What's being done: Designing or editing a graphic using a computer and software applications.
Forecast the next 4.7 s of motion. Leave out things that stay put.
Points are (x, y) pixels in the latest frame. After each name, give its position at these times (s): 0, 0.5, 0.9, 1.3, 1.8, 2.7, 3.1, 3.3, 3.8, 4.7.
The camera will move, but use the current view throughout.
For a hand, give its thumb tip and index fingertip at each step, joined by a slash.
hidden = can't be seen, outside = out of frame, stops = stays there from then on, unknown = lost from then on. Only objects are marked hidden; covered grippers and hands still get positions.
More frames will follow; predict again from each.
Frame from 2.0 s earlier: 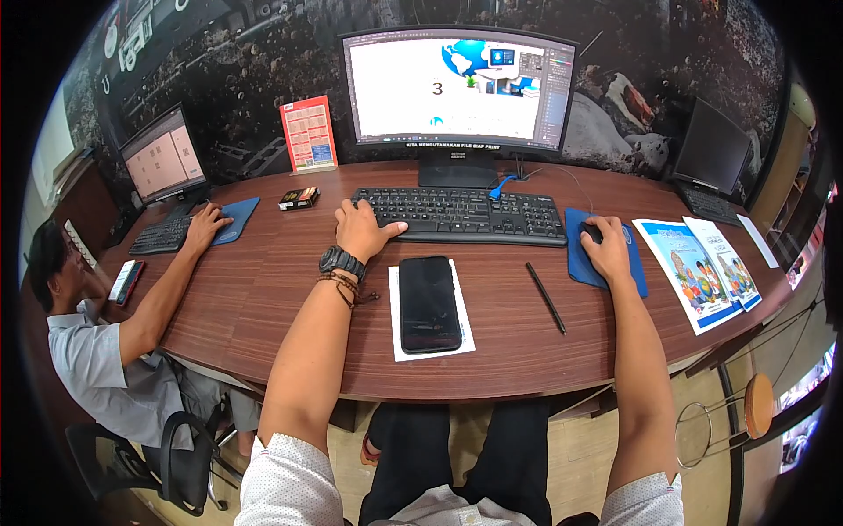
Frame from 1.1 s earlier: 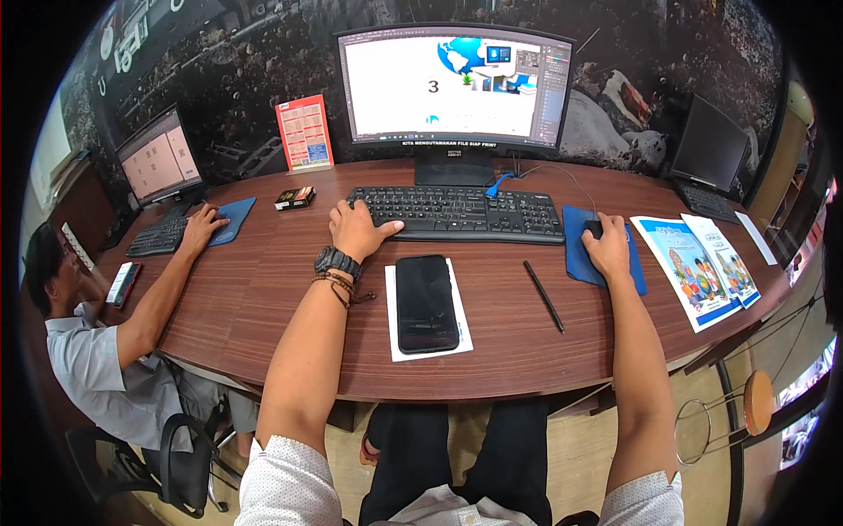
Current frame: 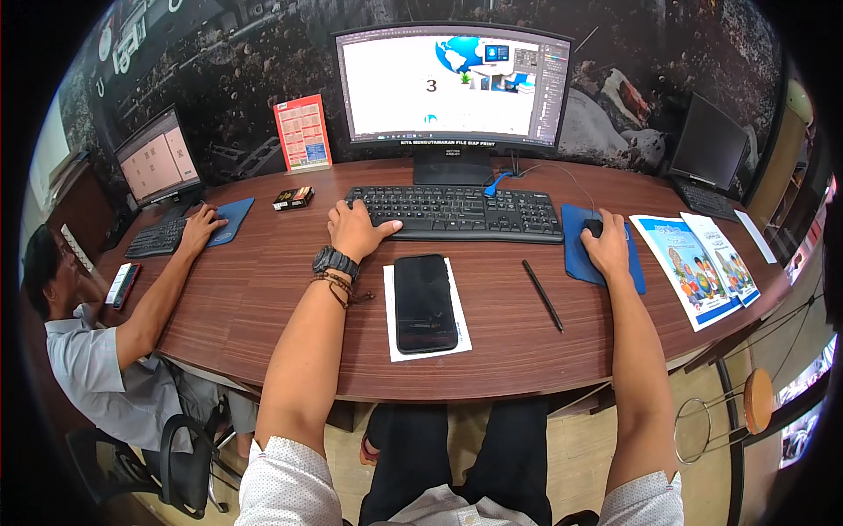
left hand: (398, 225)/(357, 210) (398, 225)/(358, 210) (398, 225)/(358, 210) (398, 226)/(357, 208) (398, 226)/(358, 211) (426, 220)/(393, 204) (410, 216)/(373, 198) (391, 211)/(348, 211) (392, 213)/(353, 218) (393, 214)/(353, 219)

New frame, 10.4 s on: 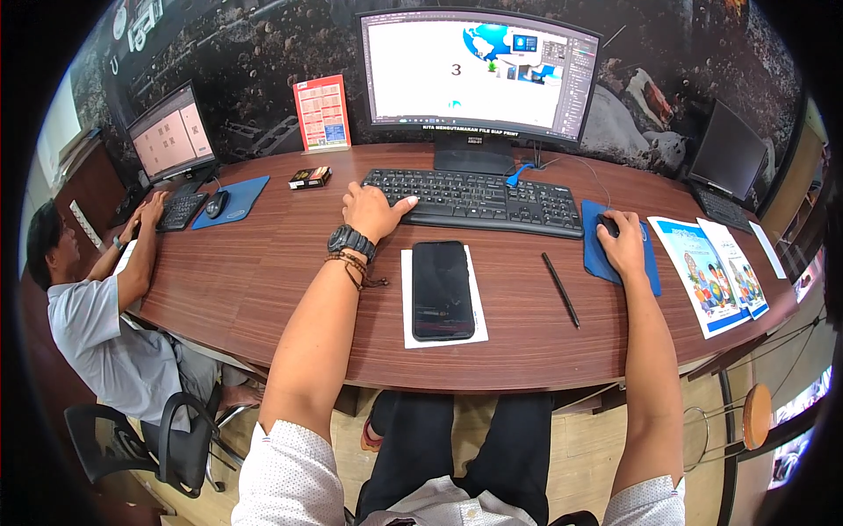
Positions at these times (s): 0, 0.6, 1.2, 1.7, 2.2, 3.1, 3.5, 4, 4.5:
right hand: (602, 229)/(608, 215) (602, 229)/(608, 215) (589, 225)/(590, 208) (546, 234)/(540, 221) (538, 235)/(532, 220) (601, 227)/(608, 216) stops

